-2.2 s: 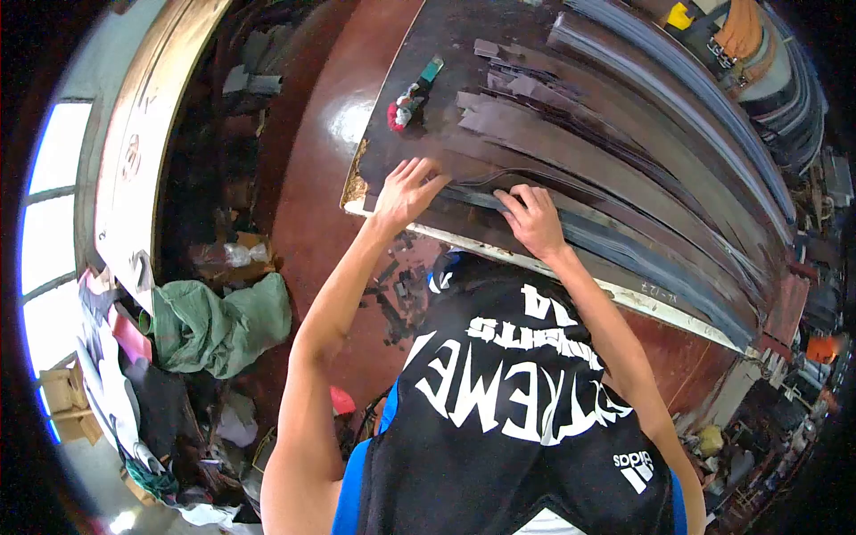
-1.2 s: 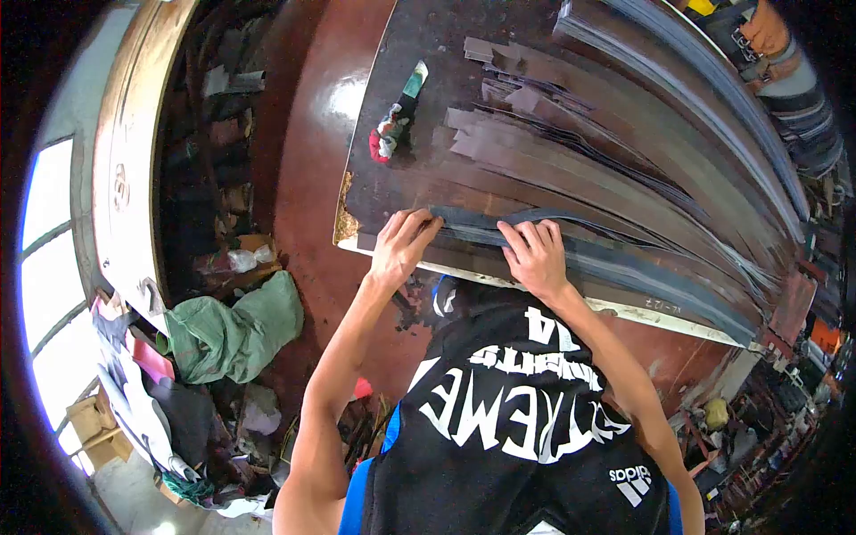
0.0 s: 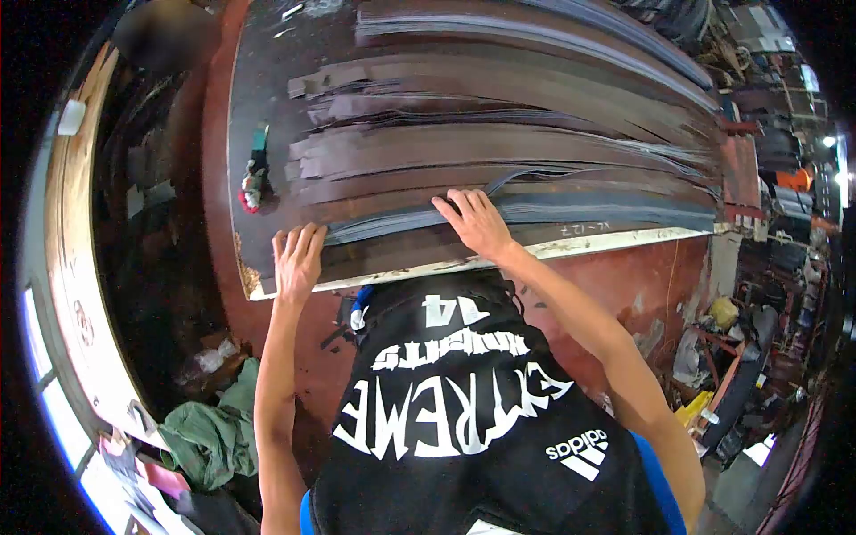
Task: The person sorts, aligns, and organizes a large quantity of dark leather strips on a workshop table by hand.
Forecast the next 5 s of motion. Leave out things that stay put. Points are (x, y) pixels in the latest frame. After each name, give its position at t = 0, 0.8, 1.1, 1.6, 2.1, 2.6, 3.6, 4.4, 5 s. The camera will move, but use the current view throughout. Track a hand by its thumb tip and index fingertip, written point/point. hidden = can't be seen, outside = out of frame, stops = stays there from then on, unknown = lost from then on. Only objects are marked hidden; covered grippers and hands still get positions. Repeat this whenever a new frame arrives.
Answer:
bundle of dark leather strips: (538, 209) (580, 203) (589, 203) (595, 201) (590, 206) (578, 206) (495, 214) (488, 213) (488, 211)
left hand: (315, 244)/(321, 226) (308, 252)/(312, 226) (301, 253)/(302, 230) (306, 248)/(303, 228) (288, 251)/(284, 235) (298, 259)/(298, 234) (307, 233)/(305, 217) (304, 214)/(299, 203) (310, 194)/(305, 187)
right hand: (455, 218)/(438, 198) (630, 203)/(628, 191) (668, 208)/(667, 197) (697, 215)/(695, 204) (698, 222)/(704, 208) (694, 222)/(702, 198) (369, 238)/(354, 220) stops

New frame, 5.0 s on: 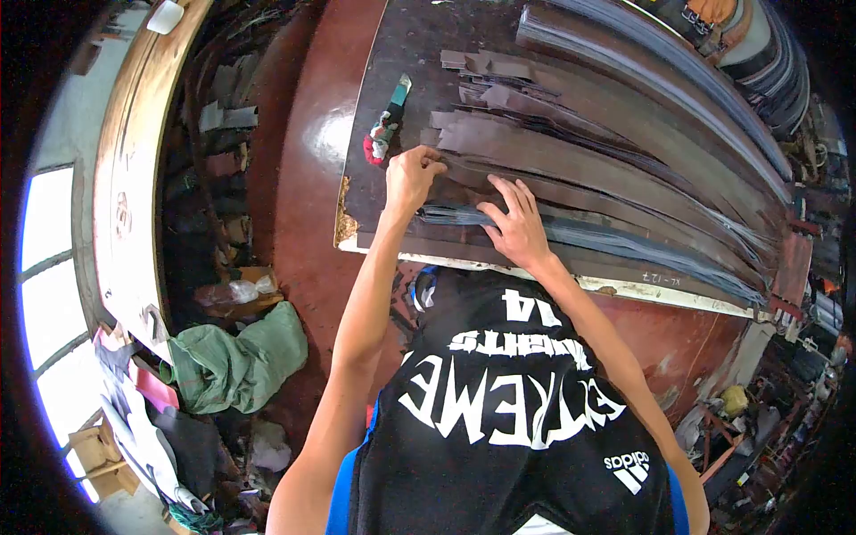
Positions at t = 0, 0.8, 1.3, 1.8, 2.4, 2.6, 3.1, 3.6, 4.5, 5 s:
bundle of dark leather strips: (605, 239) (603, 241) (601, 241) (595, 239) (595, 241) (595, 240) (596, 242) (605, 244) (634, 247) (647, 252)
single brown leather strip: (588, 201) (589, 207) (589, 217) (585, 218) (585, 218) (586, 218) (589, 218) (593, 217) (626, 229) (637, 239)
left hand: (442, 166)/(436, 157) (439, 183)/(436, 175) (431, 198)/(433, 192) (423, 202)/(426, 192) (423, 204)/(426, 194) (421, 207)/(428, 199) (435, 230)/(434, 201) (428, 221)/(437, 202) (426, 215)/(446, 197) (422, 215)/(439, 196)
right hand: (486, 226)/(483, 207) (487, 225)/(484, 208) (487, 226)/(483, 209) (487, 227)/(482, 208) (487, 225)/(484, 208) (488, 227)/(484, 209) (488, 229)/(483, 209) (483, 228)/(481, 200) (581, 231)/(577, 211) (664, 252)/(659, 238)

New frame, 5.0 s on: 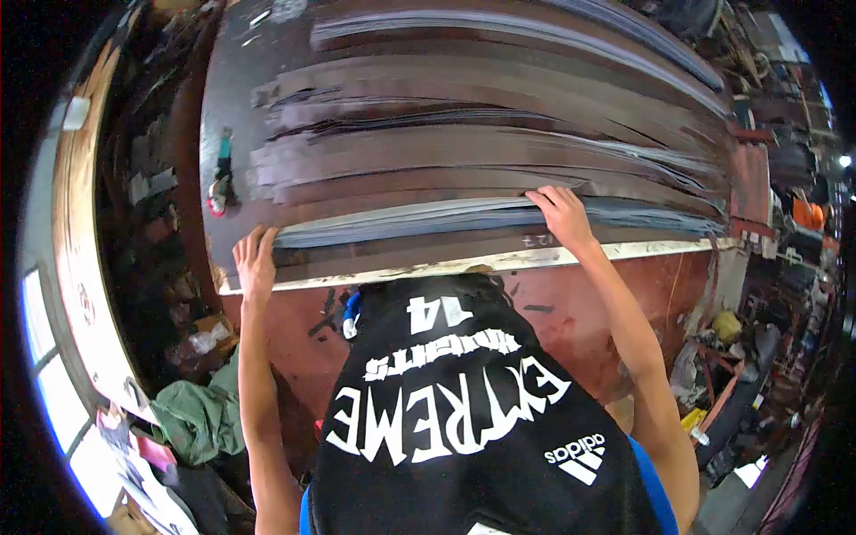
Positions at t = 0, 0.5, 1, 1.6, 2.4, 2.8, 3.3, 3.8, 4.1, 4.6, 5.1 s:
bundle of dark leather strips: (511, 215) (540, 211) (544, 208) (558, 215) (547, 212) (497, 213) (449, 221) (425, 229) (428, 226) (425, 225) (420, 221)
single brown leather strip: (502, 203) (538, 200) (543, 199) (556, 208) (545, 203) (493, 203) hidden hidden hidden hidden hidden
leather strip with blue-gray back: hidden hidden hidden hidden hidden hidden hidden hidden hidden (395, 149) (389, 170)
left hand: (266, 249)/(272, 227) (262, 248)/(265, 226) (261, 252)/(264, 227) (256, 254)/(258, 232) (260, 256)/(265, 229) (265, 256)/(268, 228) (270, 249)/(269, 231) (269, 248)/(272, 218) (269, 244)/(272, 217) (261, 182)/(258, 168) (259, 218)/(261, 212)
right hand: (546, 207)/(531, 193) (622, 207)/(622, 200) (683, 215)/(684, 212) (709, 228)/(708, 224) (716, 214)/(718, 210) (538, 186)/(538, 173) (310, 257)/(292, 217) (305, 238)/(288, 211) (305, 236)/(297, 215) (302, 239)/(288, 220) (305, 239)/(294, 223)

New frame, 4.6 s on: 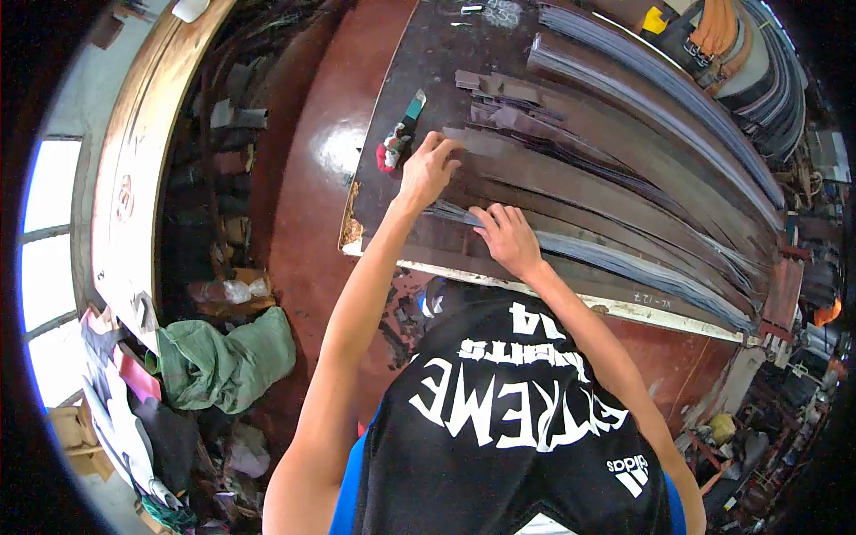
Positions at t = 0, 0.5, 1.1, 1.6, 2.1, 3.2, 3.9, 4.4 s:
bundle of dark leather strips: (605, 259) (603, 255) (598, 251) (598, 251) (605, 255) (626, 263) (605, 253) (598, 255)
leather strip with blue-gray back: (599, 191) (592, 206) (596, 237) (597, 239) (606, 244) (626, 250) (605, 244) (598, 244)
left hand: (455, 161)/(458, 147) (442, 192)/(449, 188) (431, 203)/(436, 189) (428, 205)/(434, 194) (435, 211)/(441, 194) (465, 203)/(464, 189) (444, 210)/(447, 206) (435, 209)/(438, 197)

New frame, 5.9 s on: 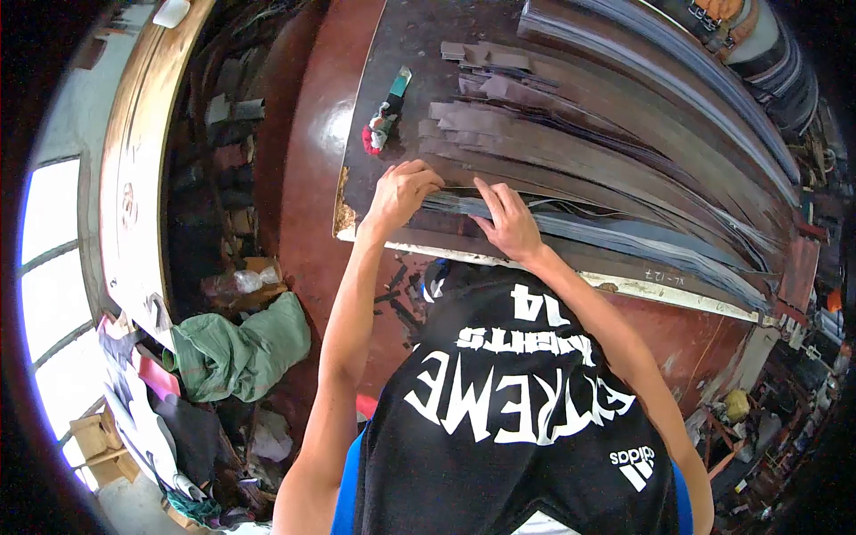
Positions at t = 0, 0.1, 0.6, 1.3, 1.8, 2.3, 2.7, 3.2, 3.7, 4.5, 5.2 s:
left hand: (435, 187)/(438, 181) (433, 188)/(436, 182) (411, 190)/(428, 183) (440, 214)/(426, 168) (430, 205)/(420, 173) (432, 205)/(431, 187) (433, 202)/(430, 185) stops
right hand: (476, 220)/(478, 179) (476, 219)/(477, 180) (478, 219)/(479, 195) (477, 220)/(470, 185) (476, 221)/(462, 190) (472, 216)/(465, 190) (476, 195)/(477, 187) (461, 186)/(463, 182) (463, 193)/(466, 191) (466, 191)/(467, 190) (458, 190)/(461, 188)

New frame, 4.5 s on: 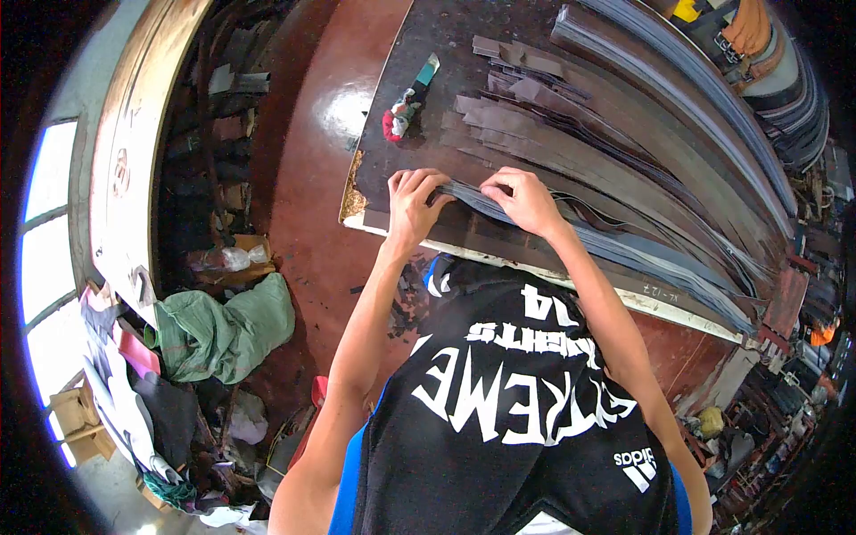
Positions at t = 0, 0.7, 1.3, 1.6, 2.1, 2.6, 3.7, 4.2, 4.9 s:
bundle of dark leather strips: (611, 247) (610, 246) (612, 248) (613, 250) (613, 250) (611, 247) (611, 249) (619, 249) (628, 255)
right hand: (486, 190)/(486, 189) (478, 187)/(480, 186) (524, 173)/(527, 161) (521, 175)/(528, 162) (492, 185)/(491, 175) (476, 185)/(471, 176) (470, 200)/(471, 183) (474, 211)/(469, 185) (605, 235)/(607, 220)

